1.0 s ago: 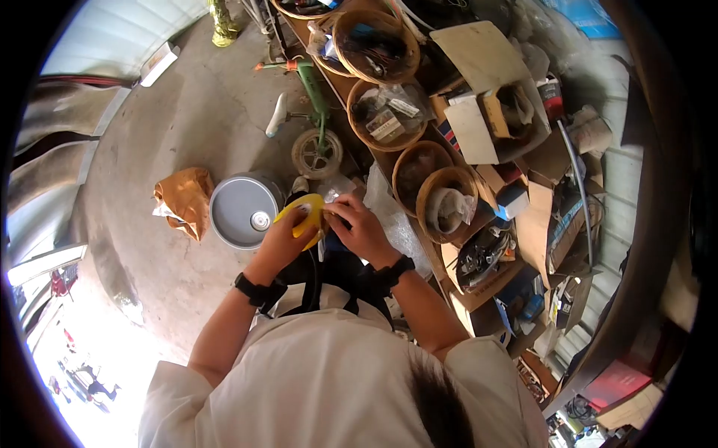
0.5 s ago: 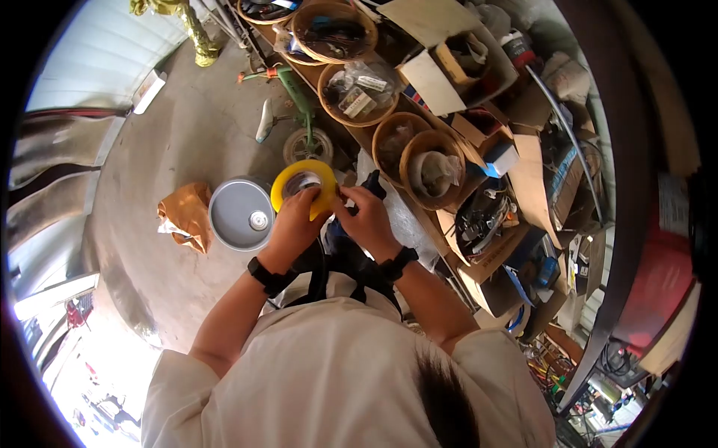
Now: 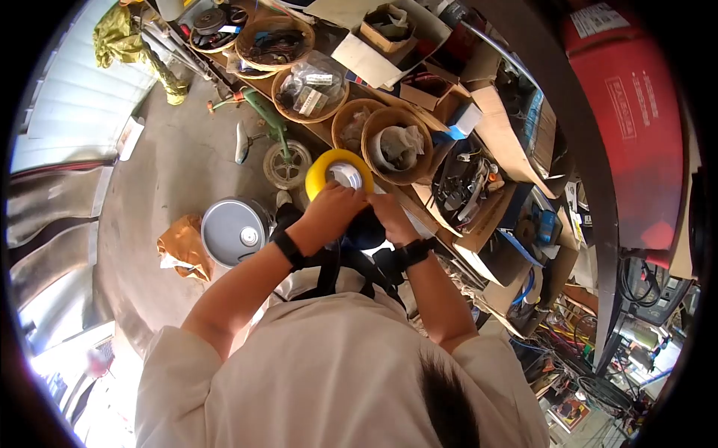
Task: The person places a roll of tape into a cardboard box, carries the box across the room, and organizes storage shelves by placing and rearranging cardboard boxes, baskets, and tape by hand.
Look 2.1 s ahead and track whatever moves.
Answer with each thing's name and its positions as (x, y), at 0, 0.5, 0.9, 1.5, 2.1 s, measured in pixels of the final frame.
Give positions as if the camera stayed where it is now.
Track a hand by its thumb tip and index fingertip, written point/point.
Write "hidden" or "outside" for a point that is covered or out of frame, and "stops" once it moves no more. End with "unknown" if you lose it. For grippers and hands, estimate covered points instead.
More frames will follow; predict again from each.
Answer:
yellow tape roll: (339, 177) (405, 181) (418, 145) (449, 122) (468, 109)
dark blue cloth: (363, 230) (396, 232) (397, 190) (413, 175) (433, 147)
woven basket holding a white bag: (397, 146) (397, 146) (391, 143) (379, 135) (377, 134)
left hand: (352, 209)/(361, 196) (380, 167)/(388, 139) (364, 142)/(357, 132) (348, 137)/(338, 130) (351, 152)/(339, 137)
right hand: (363, 194)/(360, 205) (412, 196)/(406, 200) (427, 160)/(416, 163) (457, 137)/(438, 140) (472, 115)/(468, 130)

